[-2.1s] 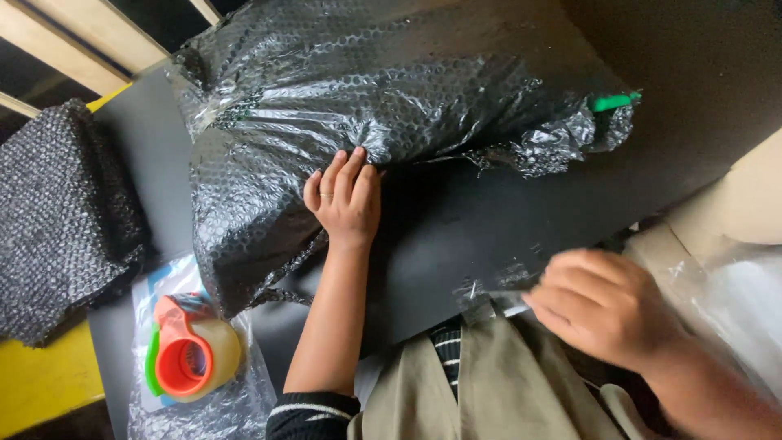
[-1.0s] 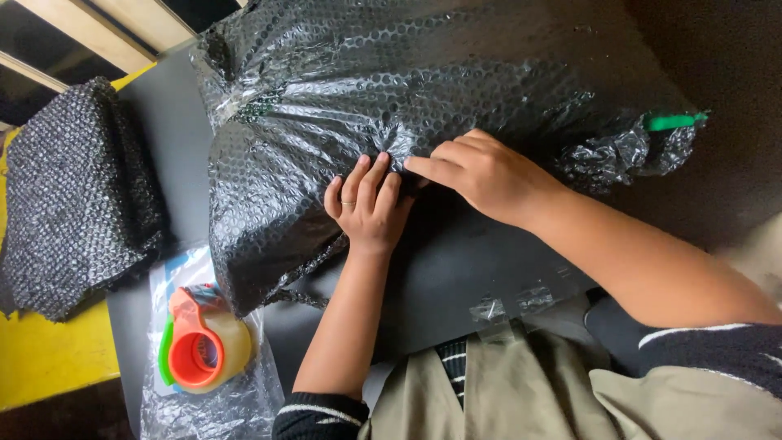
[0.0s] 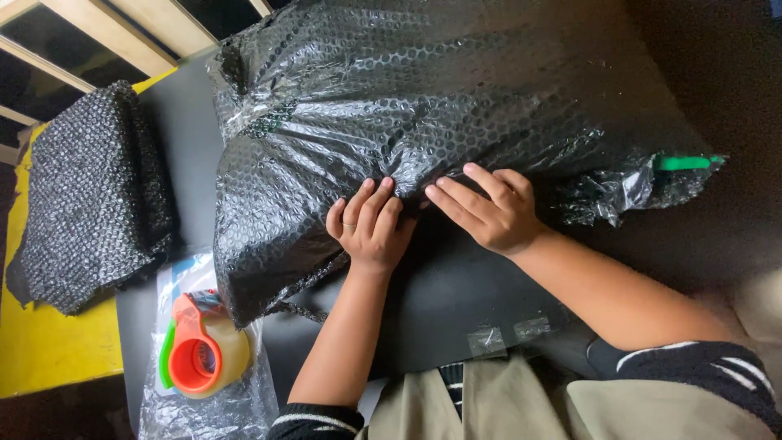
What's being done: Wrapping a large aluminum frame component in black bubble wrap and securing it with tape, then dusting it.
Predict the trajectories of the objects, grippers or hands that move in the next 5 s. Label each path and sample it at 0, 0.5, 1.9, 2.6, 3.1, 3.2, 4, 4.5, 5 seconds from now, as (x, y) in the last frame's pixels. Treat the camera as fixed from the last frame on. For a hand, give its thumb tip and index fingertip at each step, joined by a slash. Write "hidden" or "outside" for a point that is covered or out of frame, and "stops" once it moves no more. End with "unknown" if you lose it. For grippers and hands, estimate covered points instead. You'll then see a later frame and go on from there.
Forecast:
large black bubble-wrapped package: (434, 122) (434, 122) (467, 120) (459, 103) (462, 102) (462, 102) (469, 102) (464, 113) (467, 107)
left hand: (410, 204)/(399, 206) (424, 219)/(404, 208) (311, 339)/(298, 327) (350, 300)/(361, 277) (342, 281)/(346, 271) (343, 280)/(347, 283) (330, 269)/(332, 269) (321, 270)/(321, 270) (322, 263)/(325, 267)
right hand: (446, 199)/(430, 189) (442, 199)/(425, 176) (398, 325)/(373, 315) (379, 298)/(390, 295) (352, 288)/(347, 290) (350, 284)/(344, 281) (416, 259)/(412, 264) (608, 320)/(612, 322) (409, 253)/(386, 250)

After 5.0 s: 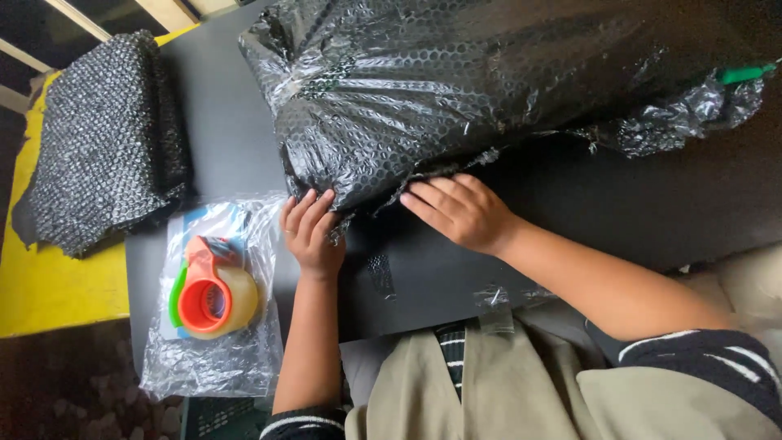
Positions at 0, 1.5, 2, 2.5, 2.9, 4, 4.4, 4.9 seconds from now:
large black bubble-wrapped package: (489, 67) (472, 94) (477, 87) (478, 81) (474, 71) (474, 60) (441, 53) (453, 59)
clear tape strip: (538, 296) (540, 293) (528, 309) (366, 238) (337, 203) (348, 194) hidden hidden
left hand: (335, 211)/(337, 217) (336, 213)/(338, 219) (343, 214)/(333, 211) (350, 217)/(333, 215) (345, 212)/(337, 214) (363, 216)/(340, 211) (272, 190)/(253, 179) (393, 211)/(386, 195)
right hand: (423, 203)/(401, 198) (541, 313)/(545, 304) (544, 325)/(549, 330) (366, 248)/(389, 247) (346, 184)/(361, 205) (364, 198)/(350, 185) (548, 167)/(534, 174) (688, 186)/(700, 172)

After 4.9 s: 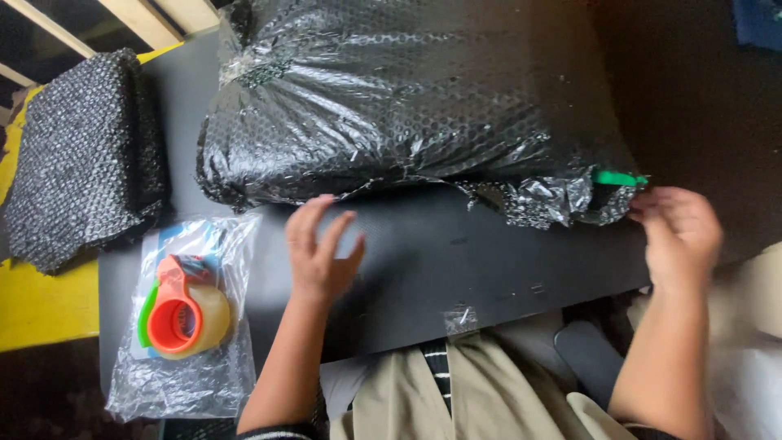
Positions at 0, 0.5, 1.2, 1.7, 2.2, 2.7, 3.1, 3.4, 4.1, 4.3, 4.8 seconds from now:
large black bubble-wrapped package: (415, 86) (409, 89) (408, 74) (413, 78) (419, 74) (408, 84) (403, 85) (408, 88) (400, 98) stops
left hand: (360, 230)/(351, 215) (524, 194)/(536, 185) (525, 191)/(531, 187) (518, 179)/(531, 166) (541, 211)/(561, 188) (522, 187)/(546, 158) (553, 141)/(558, 109) (551, 133)/(548, 116) (556, 122)/(545, 115) stops
right hand: (646, 206)/(656, 194) (595, 189)/(609, 180) (533, 238)/(547, 171) (563, 167)/(556, 163) (572, 140)/(631, 122) (561, 137)/(592, 138) (566, 139)/(594, 139) (570, 134)/(593, 130) (492, 324)/(478, 311) (471, 316)/(471, 295) (475, 305)/(472, 303)

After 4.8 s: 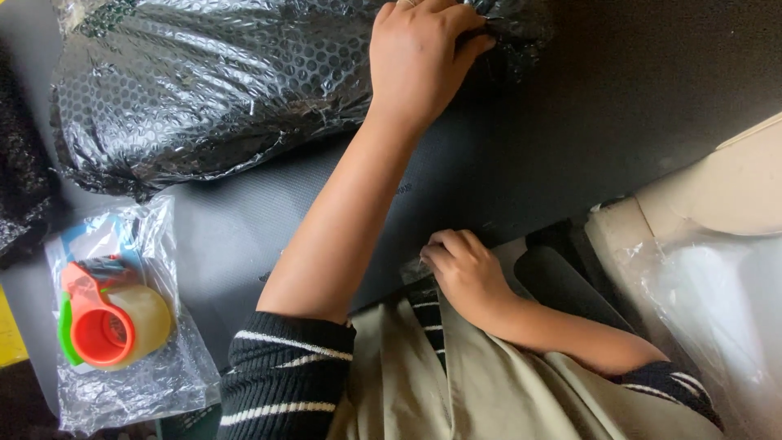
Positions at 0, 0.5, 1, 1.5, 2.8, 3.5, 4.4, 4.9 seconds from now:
large black bubble-wrapped package: (291, 31) (290, 39) (288, 44) (287, 45) (292, 20) (300, 7) stops
clear tape strip: (417, 268) (417, 268) (416, 271) (421, 273) (498, 52) (496, 41) hidden hidden
left hand: (486, 37)/(472, 33) (488, 37)/(472, 30) (483, 36)/(475, 24) (483, 37)/(477, 27) (483, 36)/(475, 31) (462, 85)/(472, 40) (364, 97)/(342, 43) (72, 194)/(75, 155)
right hand: (430, 257)/(427, 256) (440, 268)/(430, 249) (427, 259)/(423, 257) (444, 280)/(431, 279) (492, 51)/(529, 48) (499, 43)/(503, 53) (487, 60)/(492, 21) (517, 48)/(523, 15)

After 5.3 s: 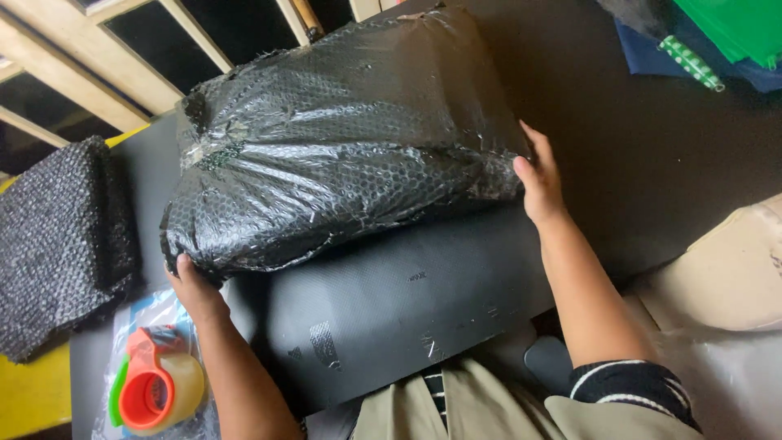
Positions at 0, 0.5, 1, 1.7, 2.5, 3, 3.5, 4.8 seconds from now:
large black bubble-wrapped package: (345, 141) (342, 176) stops
feather duster with green handle: (641, 18) (641, 18) outside (229, 90) (258, 223) (299, 180) (327, 156) (466, 170)
left hand: (182, 260)/(171, 246) (209, 332)/(154, 313) (223, 326)/(165, 315) (237, 328)/(174, 320) (226, 335)/(186, 331) (229, 326)/(175, 320) (227, 326)/(173, 318) (218, 322)/(167, 315)
right hand: (520, 160)/(521, 123) (649, 53)/(698, 34) (628, 53)/(633, 66) (426, 87)/(409, 72) (450, 149)/(436, 135) (499, 123)/(494, 111) (513, 99)/(513, 95) (584, 69)/(592, 90)

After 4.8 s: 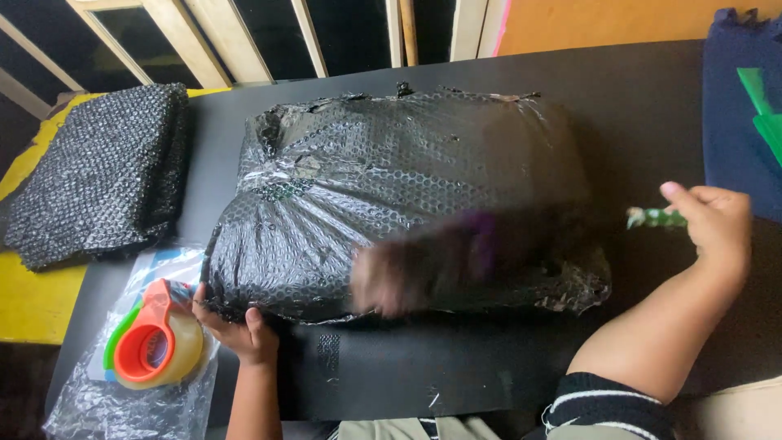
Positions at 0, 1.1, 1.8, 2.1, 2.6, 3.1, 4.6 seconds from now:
large black bubble-wrapped package: (406, 205) (406, 205) (406, 205) (406, 205) (422, 210) (416, 178) (415, 183)
feather duster with green handle: (525, 242) (515, 268) (549, 138) (608, 137) (610, 122) (610, 122) (390, 240)
left hand: (247, 310)/(201, 287) (246, 311)/(202, 287) (246, 312)/(201, 288) (234, 327)/(175, 299) (172, 314)/(207, 269) (199, 256)/(189, 249) (248, 252)/(226, 233)
right hand: (668, 185)/(669, 206) (650, 185)/(655, 208) (705, 173)/(706, 200) (671, 193)/(672, 220) (594, 168)/(593, 166) (673, 206)/(670, 207) (515, 229)/(508, 207)

